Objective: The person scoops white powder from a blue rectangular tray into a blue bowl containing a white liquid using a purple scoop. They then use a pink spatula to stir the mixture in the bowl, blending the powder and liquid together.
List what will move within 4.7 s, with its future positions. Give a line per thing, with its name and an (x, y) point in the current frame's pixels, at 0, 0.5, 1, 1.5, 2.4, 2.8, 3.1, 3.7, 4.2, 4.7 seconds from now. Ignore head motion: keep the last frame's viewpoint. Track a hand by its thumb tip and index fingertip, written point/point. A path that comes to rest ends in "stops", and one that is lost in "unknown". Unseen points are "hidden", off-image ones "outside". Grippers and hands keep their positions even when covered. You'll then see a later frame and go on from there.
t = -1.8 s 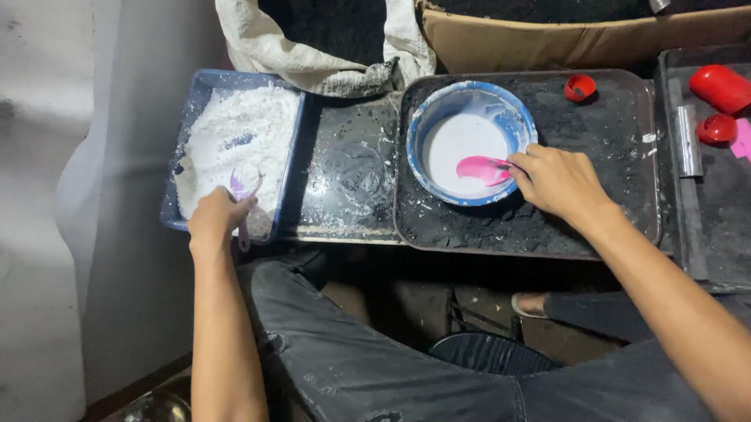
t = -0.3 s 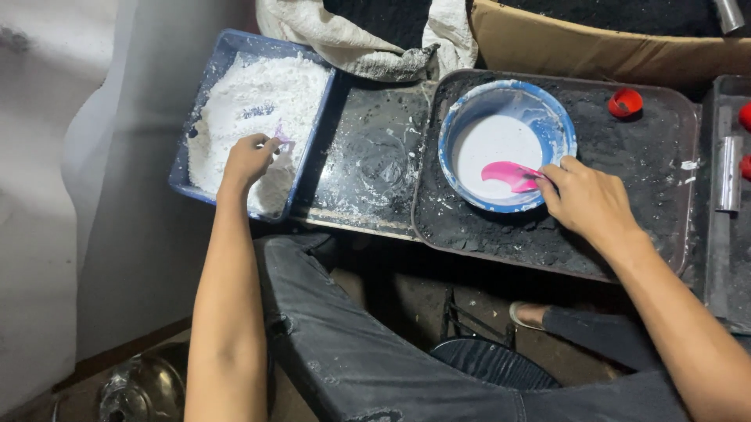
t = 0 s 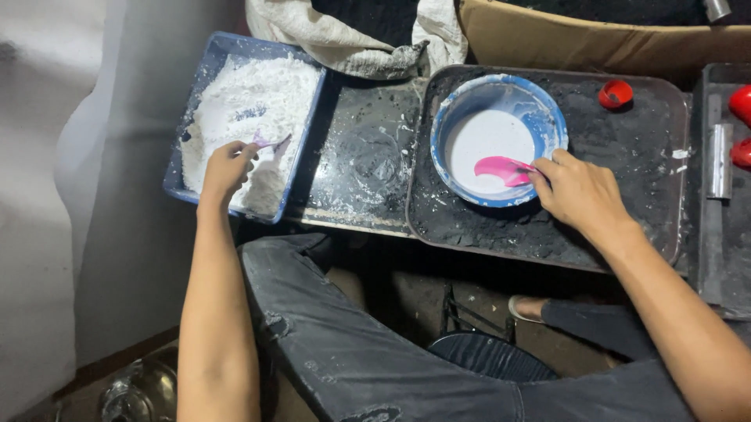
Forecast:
purple plastic scoop: (259, 144) (255, 134) (262, 142) (272, 133) (279, 107) (384, 100) (445, 93) (464, 109) (463, 114) (467, 117)
pink spoon-shaped spatula: (506, 170) (505, 171) (505, 170) (506, 169) (507, 170) (526, 162) (542, 147) (559, 136) stops
left hand: (255, 145)/(256, 163) (251, 137)/(252, 155) (258, 140)/(259, 160) (268, 134)/(273, 145) (277, 114)/(280, 127) (376, 107)/(373, 122) (438, 95)/(432, 111) (460, 117)/(453, 119) (460, 128)/(452, 124) (458, 128)/(451, 121)
right hand: (532, 175)/(537, 169) (532, 177)/(536, 169) (530, 176)/(537, 170) (534, 176)/(534, 173) (536, 174)/(537, 173) (553, 170)/(553, 159) (571, 164)/(576, 149) (584, 164)/(587, 145) stops

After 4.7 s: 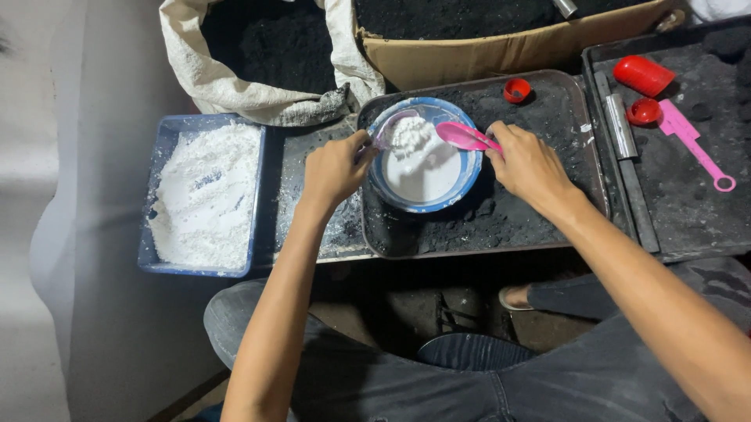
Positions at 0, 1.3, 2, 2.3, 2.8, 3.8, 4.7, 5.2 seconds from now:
purple plastic scoop: (380, 141) (216, 184) (219, 195) (208, 193) (332, 161) (223, 208) stops
pink spoon-shaped spatula: (465, 137) (453, 145) (448, 146) (449, 146) (449, 146) (446, 145) (433, 146) (425, 185)
left hand: (374, 152)/(370, 147) (215, 189)/(215, 198) (218, 201)/(219, 209) (205, 199)/(214, 209) (336, 171)/(331, 171) (225, 220)/(213, 227) (376, 172)/(366, 163) (373, 170)/(366, 164)
right hand: (492, 155)/(491, 138) (480, 160)/(476, 145) (475, 161)/(475, 149) (476, 161)/(476, 148) (476, 162)/(476, 150) (470, 159)/(471, 148) (449, 164)/(445, 164) (454, 194)/(447, 201)

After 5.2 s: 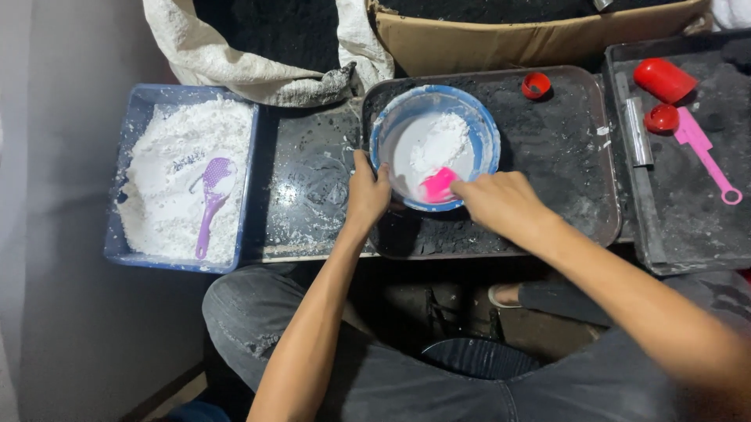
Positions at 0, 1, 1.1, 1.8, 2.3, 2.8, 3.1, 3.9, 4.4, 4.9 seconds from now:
pink spoon-shaped spatula: (441, 185) (462, 166) (462, 157) (456, 164) (468, 122) (465, 121) (461, 120) (433, 127) (428, 169) (424, 114)
left hand: (383, 165)/(374, 157) (386, 166)/(374, 156) (388, 165)/(376, 154) (391, 165)/(381, 155) (389, 164)/(375, 144) (391, 165)/(379, 143) (397, 166)/(384, 140) (386, 160)/(378, 136) (379, 156)/(371, 137) (383, 150)/(379, 144)
right hand: (475, 197)/(464, 203) (473, 186)/(464, 195) (480, 170)/(470, 178) (478, 169)/(468, 147) (486, 136)/(491, 138) (478, 138)/(482, 140) (473, 137)/(477, 133) (442, 137)/(442, 133) (447, 170)/(440, 166) (450, 107)/(438, 95)

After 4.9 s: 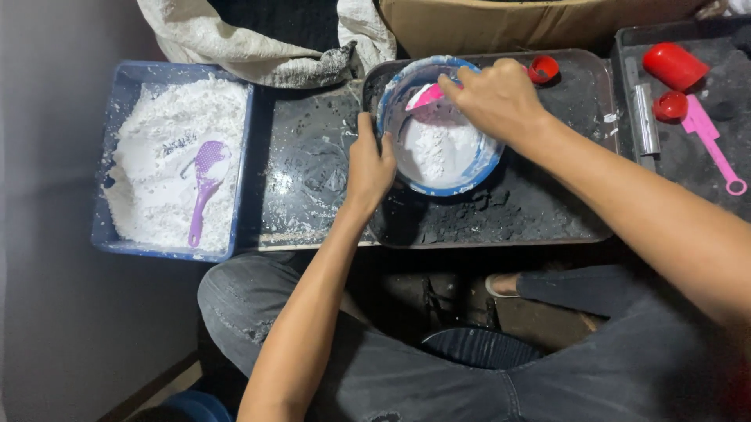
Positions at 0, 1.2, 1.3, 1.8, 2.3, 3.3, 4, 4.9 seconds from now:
pink spoon-shaped spatula: (429, 95) (491, 137) (492, 141) (481, 165) (474, 168) (456, 168) (453, 137) (461, 110)
round blue bowl: (441, 125) (451, 149) (451, 150) (447, 150) (447, 150) (448, 149) (439, 128) (433, 131)
right hand: (457, 88)/(445, 75) (515, 139)/(524, 145) (517, 146)/(523, 152) (495, 180)/(496, 177) (486, 179)/(487, 172) (464, 180)/(463, 173) (469, 161)/(462, 154) (471, 130)/(466, 120)

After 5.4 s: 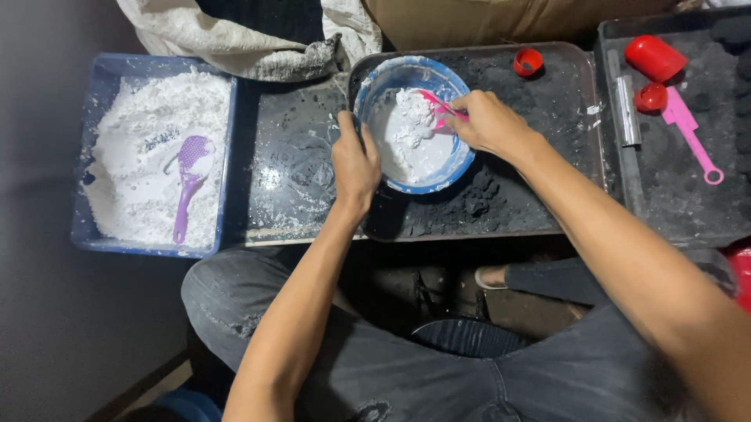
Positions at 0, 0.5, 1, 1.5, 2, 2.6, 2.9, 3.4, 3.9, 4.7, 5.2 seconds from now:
pink spoon-shaped spatula: (440, 107) (438, 109) (433, 113) (411, 128) (406, 148) (446, 76) (446, 69) (445, 63) (444, 60) (444, 56) (446, 53)
right hand: (446, 130)/(445, 120) (447, 132)/(446, 120) (441, 135)/(441, 124) (426, 144)/(418, 136) (428, 155)/(426, 153) (486, 82)/(473, 60) (489, 67)/(477, 54) (488, 62)/(474, 48) (485, 62)/(474, 45) (486, 58)/(476, 39) (490, 53)/(477, 34)

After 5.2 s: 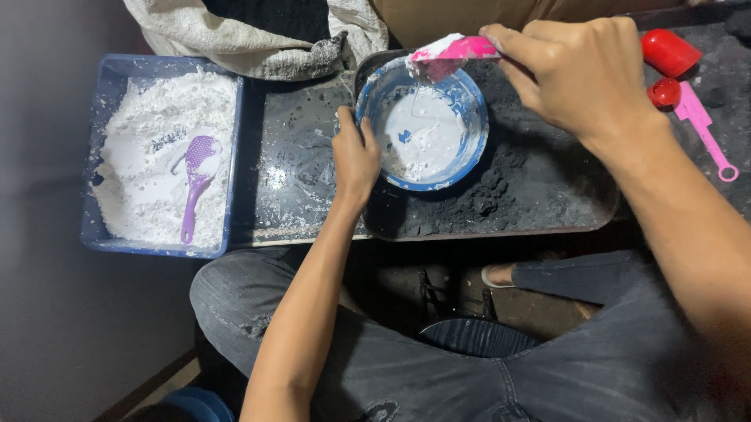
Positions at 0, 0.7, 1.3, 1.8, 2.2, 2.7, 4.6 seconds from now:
pink spoon-shaped spatula: (458, 50) (444, 86) (420, 142) (434, 114) (448, 95) (451, 114) hidden
right hand: (503, 50)/(489, 31) (472, 90)/(469, 75) (454, 162)/(440, 144) (470, 136)/(458, 124) (471, 110)/(464, 102) (469, 130)/(461, 123) unknown

